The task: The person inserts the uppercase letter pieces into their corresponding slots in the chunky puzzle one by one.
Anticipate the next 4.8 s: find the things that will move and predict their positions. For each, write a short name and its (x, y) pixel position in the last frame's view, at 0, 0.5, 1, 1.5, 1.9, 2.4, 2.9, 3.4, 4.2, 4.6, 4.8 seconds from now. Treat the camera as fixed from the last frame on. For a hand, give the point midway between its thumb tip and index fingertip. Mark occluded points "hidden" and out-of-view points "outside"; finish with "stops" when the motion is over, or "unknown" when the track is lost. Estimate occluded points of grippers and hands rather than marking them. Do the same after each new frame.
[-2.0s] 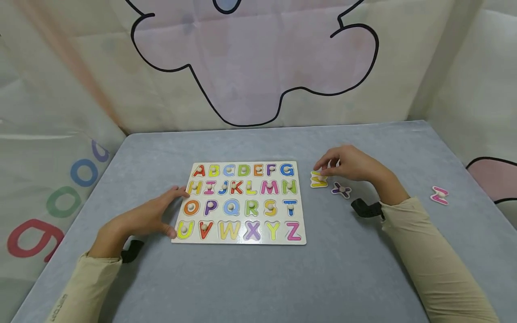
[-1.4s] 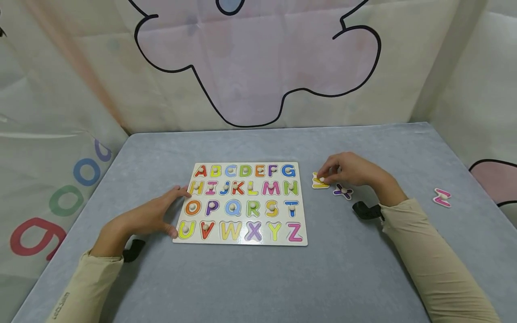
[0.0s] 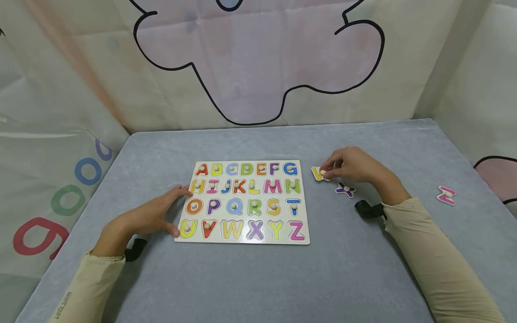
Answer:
yellow letter W piece: (322, 173) (315, 172) (301, 173) (271, 180) (240, 206) (231, 231) stops
right hand: (328, 175) (321, 174) (307, 175) (276, 183) (243, 210) (234, 232) (234, 234) (234, 232) (292, 182) (345, 177) (353, 189)

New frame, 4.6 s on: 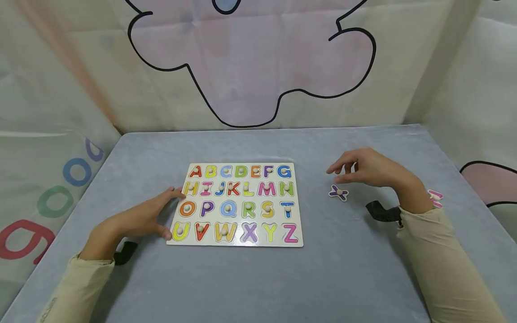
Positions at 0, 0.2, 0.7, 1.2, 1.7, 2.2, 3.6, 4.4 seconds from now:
purple letter X piece: (338, 193) (338, 193) (338, 192) (329, 190) (329, 188) (324, 187) (277, 200) (249, 231)
right hand: (338, 180) (345, 191) (345, 195) (334, 191) (335, 191) (330, 190) (282, 204) (250, 233)

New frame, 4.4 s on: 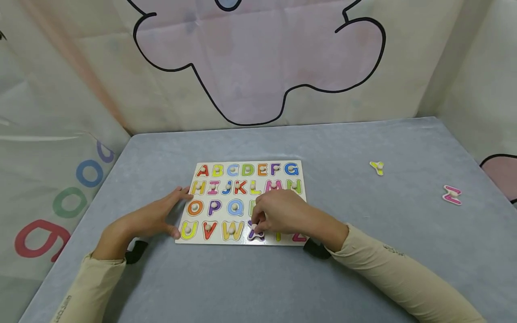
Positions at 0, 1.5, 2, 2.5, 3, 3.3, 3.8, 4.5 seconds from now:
yellow-green letter Y piece: (377, 167) (377, 167) (377, 167) (377, 167) (378, 169) (375, 168) (368, 162) (323, 167)
right hand: (257, 232) (304, 175) (379, 150) (389, 160) (385, 168) (382, 168) (373, 161) (329, 168)

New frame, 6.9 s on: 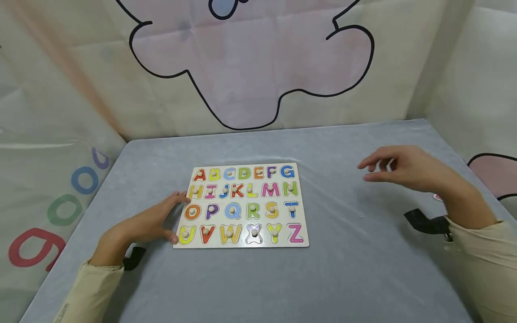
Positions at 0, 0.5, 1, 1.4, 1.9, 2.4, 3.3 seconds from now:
pink letter Z piece: (438, 196) (438, 196) (442, 193) (439, 190) (400, 179) (354, 190) (296, 232)
right hand: (366, 176) (443, 177) (449, 197) (445, 193) (406, 179) (356, 192) (299, 237)

